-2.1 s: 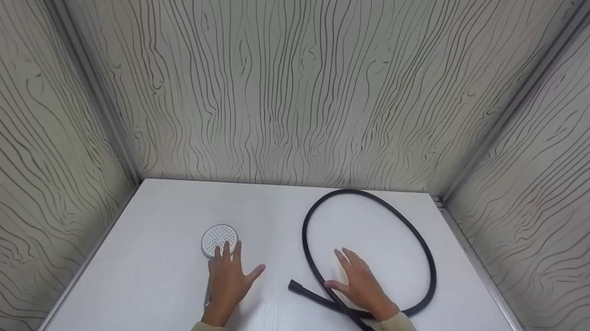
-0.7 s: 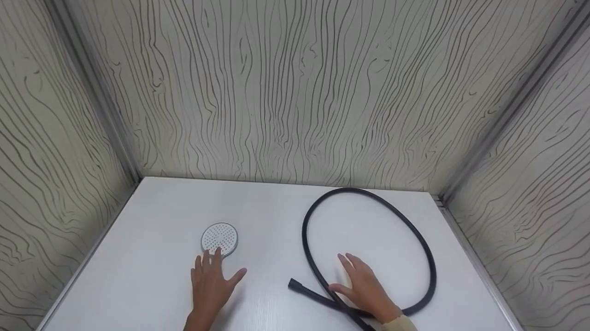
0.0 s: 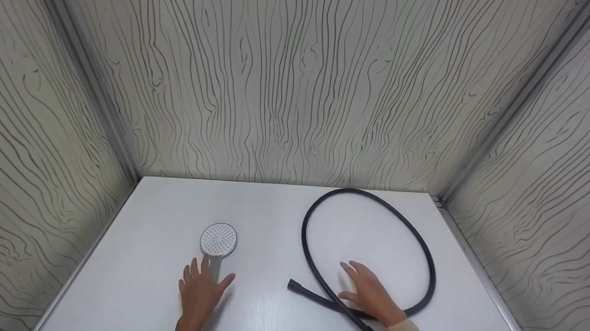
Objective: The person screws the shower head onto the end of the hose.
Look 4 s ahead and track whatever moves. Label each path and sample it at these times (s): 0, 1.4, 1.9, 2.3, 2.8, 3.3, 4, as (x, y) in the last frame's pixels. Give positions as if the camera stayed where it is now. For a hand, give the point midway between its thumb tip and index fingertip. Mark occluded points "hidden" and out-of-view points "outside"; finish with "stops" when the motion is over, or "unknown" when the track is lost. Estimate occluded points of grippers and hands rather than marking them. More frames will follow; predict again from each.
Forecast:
left hand: (227, 273) (220, 283) (221, 281) stops
right hand: (347, 286) (321, 294) (317, 291) (315, 284) (315, 271) (309, 266) (301, 275)

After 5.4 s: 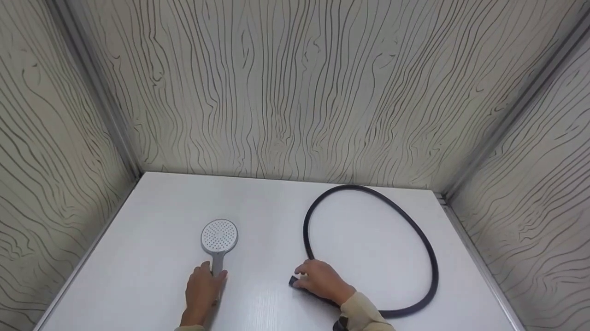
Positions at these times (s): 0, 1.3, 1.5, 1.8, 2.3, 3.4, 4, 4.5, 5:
chrome shower head with white round face: (219, 236) (223, 239) (223, 239) (224, 239) (225, 240) (217, 233) (213, 230) (210, 229) (207, 228)
left hand: (224, 275) (231, 278) (232, 276) (235, 278) (240, 274) (244, 268) (242, 265) stops

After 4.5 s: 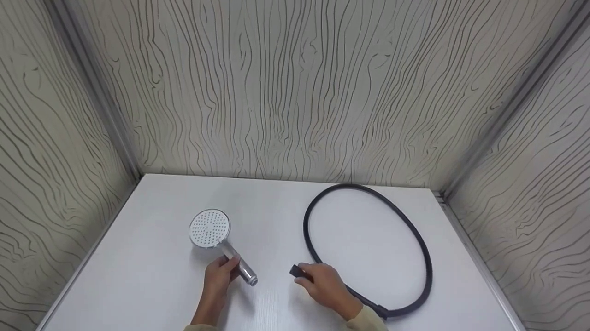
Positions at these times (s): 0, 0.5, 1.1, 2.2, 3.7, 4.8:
left hand: (242, 261) (244, 260) (250, 257) (257, 254) (253, 251) (254, 250)
right hand: (303, 286) (302, 284) (299, 285) (292, 291) (288, 286) (283, 283)

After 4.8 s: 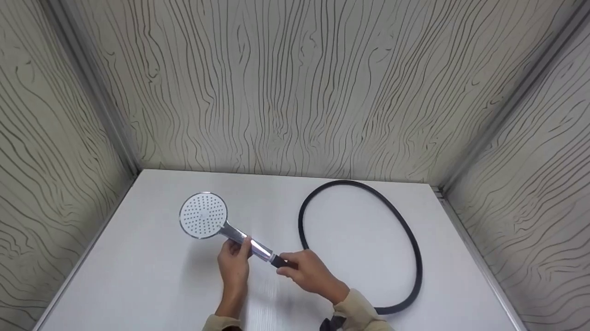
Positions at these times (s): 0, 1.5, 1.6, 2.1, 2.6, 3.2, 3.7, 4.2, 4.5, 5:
chrome shower head with white round face: (204, 215) (209, 214) (208, 214) (204, 222) (207, 220) (206, 229) (208, 225) (205, 229) (209, 223) (207, 228)

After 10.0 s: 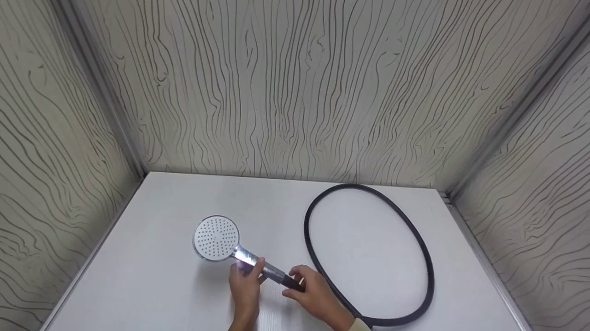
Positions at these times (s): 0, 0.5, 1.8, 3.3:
chrome shower head with white round face: (216, 238) (219, 240) (221, 247) (225, 254)
left hand: (265, 265) (265, 268) (264, 276) (267, 287)
right hand: (291, 292) (292, 293) (293, 301) (293, 305)

